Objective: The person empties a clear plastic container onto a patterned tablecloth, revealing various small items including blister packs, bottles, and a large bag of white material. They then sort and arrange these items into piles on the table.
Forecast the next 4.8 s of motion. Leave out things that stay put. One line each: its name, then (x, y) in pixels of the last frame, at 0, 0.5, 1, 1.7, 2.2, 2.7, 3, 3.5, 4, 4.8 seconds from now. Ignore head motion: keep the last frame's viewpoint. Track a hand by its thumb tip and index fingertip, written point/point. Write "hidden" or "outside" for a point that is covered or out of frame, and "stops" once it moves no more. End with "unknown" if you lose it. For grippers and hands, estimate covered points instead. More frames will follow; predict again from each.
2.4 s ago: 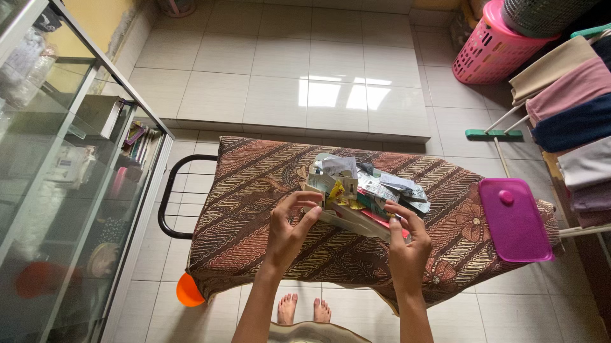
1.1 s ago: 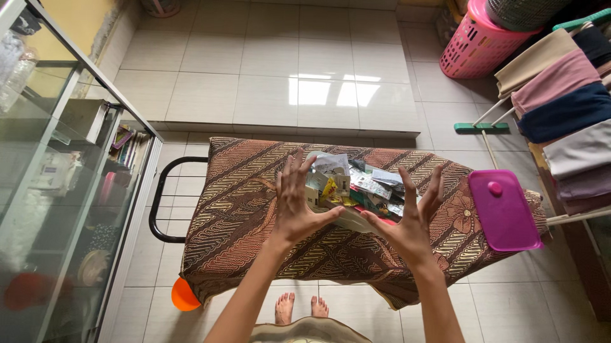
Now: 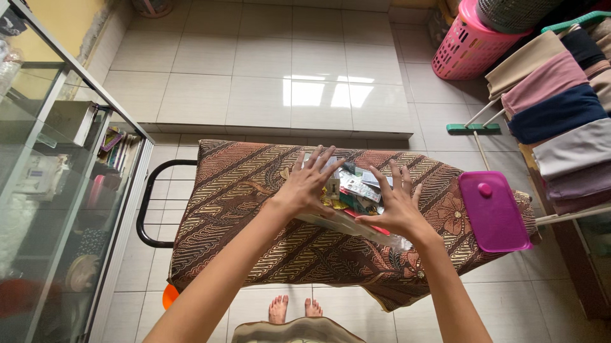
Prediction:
left hand: (331, 223)/(342, 159) (335, 239)/(359, 176) (343, 223)/(351, 179) (335, 203)/(344, 182) (349, 223)/(344, 179) (359, 220)/(355, 182) (361, 219)/(360, 182) (352, 212)/(348, 170) (329, 191)/(317, 161) (326, 218)/(325, 177)
right hand: (356, 230)/(371, 169) (357, 235)/(360, 183) (351, 219)/(354, 182) (366, 210)/(350, 183) (354, 201)/(353, 188) (377, 204)/(365, 188) (408, 198)/(398, 185) (392, 240)/(401, 219) (372, 185)/(378, 165) (340, 210)/(337, 180)

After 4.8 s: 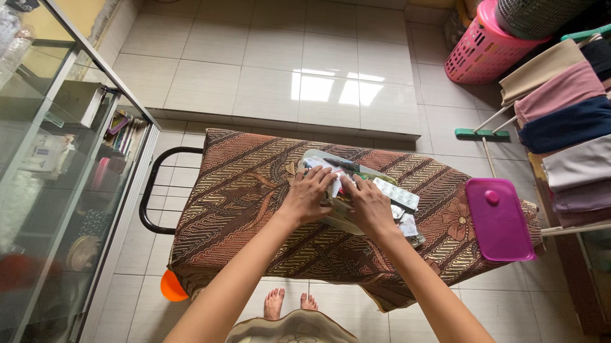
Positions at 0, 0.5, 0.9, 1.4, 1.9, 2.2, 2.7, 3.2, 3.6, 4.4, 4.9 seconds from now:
bundle of medicine packets with white label: (368, 191) (369, 190) (369, 187) (377, 189) (379, 188) (388, 195) (409, 203) (412, 210) (434, 205) (427, 209) (426, 208)
left hand: (331, 213)/(333, 172) (329, 210)/(334, 169) (339, 202)/(335, 159) (320, 175)/(327, 149) (319, 176)/(327, 153) (328, 176)/(328, 153) (330, 186)/(338, 171) (367, 159)/(358, 129) (409, 165)/(410, 159) (414, 209)/(393, 213) (394, 238)/(401, 242)
right hand: (346, 206)/(345, 176) (364, 190)/(347, 178) (377, 190)/(363, 178) (387, 188)/(375, 173) (388, 191)/(375, 179) (403, 189)/(395, 171) (427, 197)/(426, 181) (426, 206)/(429, 186) (450, 200)/(456, 186) (391, 219)/(417, 198) (413, 205)/(420, 188)

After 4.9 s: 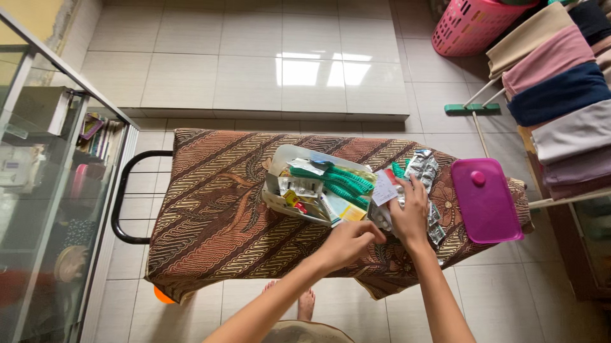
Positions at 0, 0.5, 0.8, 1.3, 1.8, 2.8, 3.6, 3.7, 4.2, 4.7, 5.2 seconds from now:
clear plastic container: (319, 186) (305, 186) (263, 189) (235, 186) stops
bunch of green pill strips: (345, 184) (345, 184) (345, 184) (345, 184) (345, 184) (258, 180) (328, 189) (346, 184) (324, 204) (325, 211) (325, 211)
left hand: (371, 236)/(379, 239) (269, 198)/(239, 184) (234, 190)/(198, 180) (218, 180)/(178, 168) (242, 189)/(236, 173) (231, 193)/(233, 177) (239, 200)/(238, 181) (242, 201)/(238, 181) (240, 200)/(238, 181) (228, 200)/(220, 168) (232, 196)/(222, 172)
right hand: (393, 198)/(400, 179) (351, 187)/(362, 175) (312, 199)/(318, 197) (271, 210)/(289, 209) (253, 203)/(266, 175) (265, 197)/(262, 179) (335, 219)/(327, 198) (347, 210)/(344, 196) (327, 244)/(338, 205) (237, 199)/(252, 175) (236, 203)/(256, 177)

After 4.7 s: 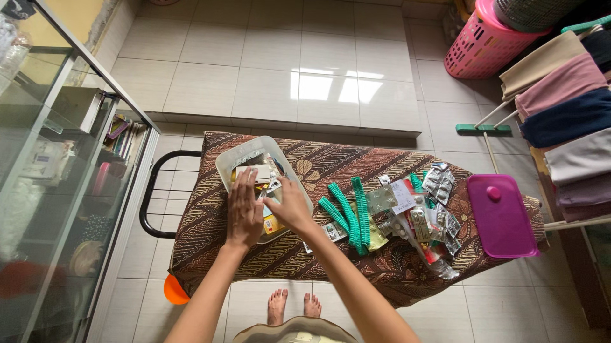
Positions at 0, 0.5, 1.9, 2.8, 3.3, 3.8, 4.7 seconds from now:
white barcoded medicine packet: (253, 174) (252, 169) (259, 189) (313, 180) (357, 220) (339, 221) (339, 221)
yellow and light blue medicine packs with tube: (270, 219) (270, 219) (270, 219) (270, 219) (270, 219) (268, 220) (298, 199)
left hand: (258, 199)/(253, 169) (260, 196)/(252, 173) (258, 197)/(258, 172) (303, 189)/(303, 180) (342, 226)/(343, 196) (255, 190)/(258, 188) (280, 200)/(290, 183)
right hand: (265, 199)/(279, 177) (262, 204)/(282, 180) (257, 208)/(269, 174) (318, 185)/(313, 177) (374, 224)/(373, 209) (279, 204)/(289, 187) (307, 199)/(300, 183)

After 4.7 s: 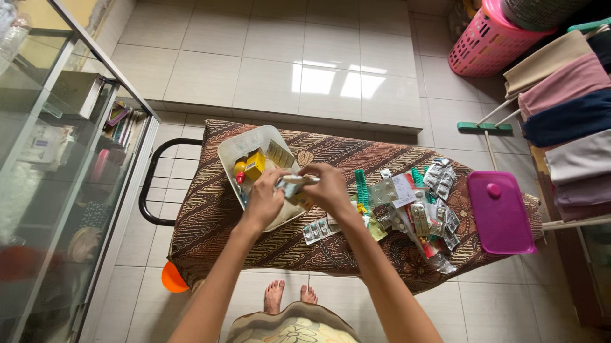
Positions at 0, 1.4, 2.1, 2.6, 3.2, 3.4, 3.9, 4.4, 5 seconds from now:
yellow and light blue medicine packs with tube: (297, 189) (368, 209) stops
long silver blister pack: (280, 154) (276, 152) (351, 190) (341, 193) stops
small yellow box: (255, 166) (255, 166) (255, 166) (255, 166) (257, 158) (256, 159) (262, 160) (272, 162) (352, 151)
yellow bottle with red cap: (240, 171) (240, 171) (240, 171) hidden hidden hidden hidden hidden (314, 135)
left hand: (279, 190)/(289, 174) (271, 165)/(265, 149) (343, 227)/(350, 202) (250, 169)/(242, 144) (255, 185)/(242, 153) (256, 181)/(243, 159) (245, 172)/(244, 157) (245, 163)/(245, 158) (305, 153)/(306, 132)
right hand: (306, 190)/(300, 174) (287, 165)/(287, 169) (354, 222)/(355, 202) (271, 177)/(271, 156) (255, 182)/(255, 163) (258, 179)/(265, 161) (263, 173)/(273, 161) (275, 173)/(283, 162) (357, 166)/(361, 158)

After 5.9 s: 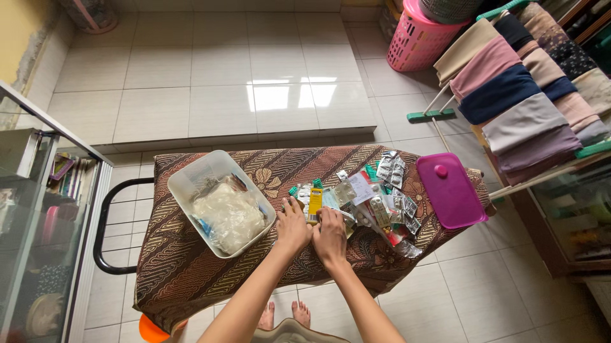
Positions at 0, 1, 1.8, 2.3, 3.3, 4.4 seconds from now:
plastic bag of white material: (229, 215) (226, 214) (229, 205) (268, 172) (339, 202) (350, 205)
left hand: (313, 227)/(288, 198) (220, 201)/(211, 185) (221, 183)/(204, 173) (256, 143)/(248, 135) (217, 195)/(226, 193) (218, 220)/(215, 215)
right hand: (318, 225)/(320, 214) (223, 226)/(233, 196) (240, 217)/(238, 199) (277, 190)/(286, 173) (319, 216)/(354, 172) (248, 216)/(245, 198)

